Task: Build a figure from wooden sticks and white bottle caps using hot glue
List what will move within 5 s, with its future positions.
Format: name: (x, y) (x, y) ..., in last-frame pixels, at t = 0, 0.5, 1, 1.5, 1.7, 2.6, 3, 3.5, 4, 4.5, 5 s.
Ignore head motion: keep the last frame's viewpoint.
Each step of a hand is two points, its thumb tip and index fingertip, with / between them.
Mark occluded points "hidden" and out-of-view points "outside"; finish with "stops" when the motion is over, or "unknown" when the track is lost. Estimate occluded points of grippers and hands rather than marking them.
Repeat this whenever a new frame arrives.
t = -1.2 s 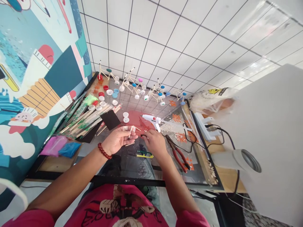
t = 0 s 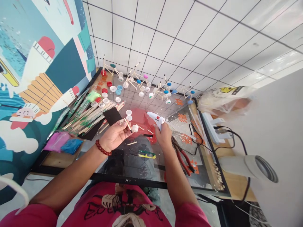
white hot glue gun: (156, 118) (157, 117) (158, 118) (158, 118) (158, 118) (158, 118) (158, 118) (158, 118) (158, 118) (158, 118) (156, 128)
short wooden stick: (128, 124) (129, 124) (127, 123) (132, 127) (133, 128) (133, 129) (133, 128) (133, 129) (130, 126) (132, 131) (130, 128)
left hand: (129, 123)/(127, 123) (130, 123)/(128, 125) (128, 122)/(126, 123) (134, 127)/(132, 127) (135, 128)/(131, 127) (135, 128)/(132, 128) (134, 127)/(131, 127) (135, 129)/(133, 129) (132, 125)/(128, 127) (134, 129)/(132, 131) (132, 126)/(131, 128)
right hand: (155, 125)/(158, 123) (155, 128)/(159, 122) (157, 129)/(154, 130) (139, 135)/(135, 133) (140, 135)/(135, 133) (142, 135)/(138, 137) (140, 136)/(136, 135) (142, 135)/(139, 137) (154, 148)/(156, 153) (156, 126)/(160, 122) (152, 133)/(150, 128)

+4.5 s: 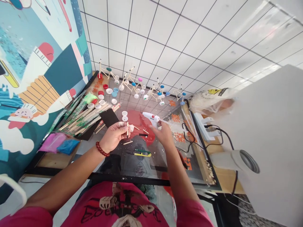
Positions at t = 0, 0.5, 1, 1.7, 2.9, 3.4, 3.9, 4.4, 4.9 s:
white hot glue gun: (151, 118) (149, 125) (148, 130) (147, 130) (171, 95) (168, 94) stops
short wooden stick: (128, 129) (125, 127) (126, 128) (127, 128) (131, 91) (138, 94) stops
left hand: (130, 127)/(128, 130) (127, 125)/(126, 127) (130, 126)/(128, 128) (131, 126)/(127, 128) (135, 88)/(132, 90) (142, 94)/(138, 96) (142, 95)/(137, 96) (142, 95)/(138, 96) (140, 95)/(139, 98)
right hand: (151, 125)/(155, 121) (147, 132)/(145, 127) (147, 137)/(145, 134) (146, 137)/(144, 134) (164, 104)/(161, 104) (161, 103)/(158, 101) stops

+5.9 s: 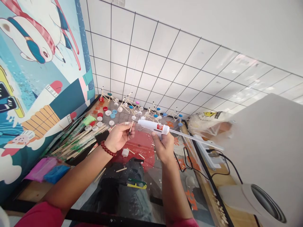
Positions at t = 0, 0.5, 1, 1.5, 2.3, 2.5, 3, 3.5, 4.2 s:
white hot glue gun: (154, 127) (154, 127) (152, 127) (153, 126) (154, 126) (155, 124) (144, 128) (142, 130) (146, 132)
right hand: (152, 132)/(151, 128) (152, 132)/(152, 127) (152, 132)/(151, 128) (151, 132)/(151, 128) (152, 131)/(150, 128) (152, 129)/(151, 126) (143, 132)/(143, 131) (141, 135)/(142, 132) (139, 160)/(139, 161)

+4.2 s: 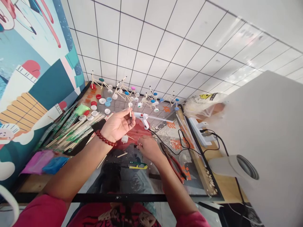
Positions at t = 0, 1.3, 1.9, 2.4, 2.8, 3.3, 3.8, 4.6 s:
short wooden stick: (130, 112) (136, 116) (142, 114) stops
small black strip: (137, 146) (147, 126) (150, 110) (149, 111) stops
left hand: (130, 110)/(130, 110) (139, 114)/(138, 116) (146, 119)/(141, 114) (145, 120)/(142, 114) (145, 120)/(143, 115) (145, 119)/(143, 114) (145, 119)/(142, 115) (143, 118)/(140, 115)
right hand: (139, 145)/(138, 146) (145, 132)/(145, 128) (147, 114)/(148, 109) (145, 115)/(146, 111) stops

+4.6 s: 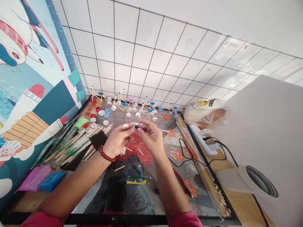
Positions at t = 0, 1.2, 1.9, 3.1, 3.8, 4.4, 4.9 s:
left hand: (136, 130)/(134, 127) (130, 123)/(128, 123) (130, 124)/(130, 125) stops
right hand: (138, 129)/(139, 121) (129, 131)/(128, 134) (131, 131)/(130, 136) (130, 130)/(131, 128) (129, 131)/(132, 128) (129, 131)/(129, 132) (129, 131)/(130, 131)

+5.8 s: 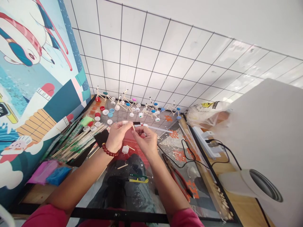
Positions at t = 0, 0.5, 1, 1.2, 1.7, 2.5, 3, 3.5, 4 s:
right hand: (133, 130)/(133, 132) (133, 130)/(133, 131) (134, 130)/(133, 130) (135, 130)/(133, 130) (135, 131)/(134, 134) (134, 131)/(135, 136) (133, 131)/(133, 132) (132, 132)/(134, 136) (135, 181)/(137, 171)

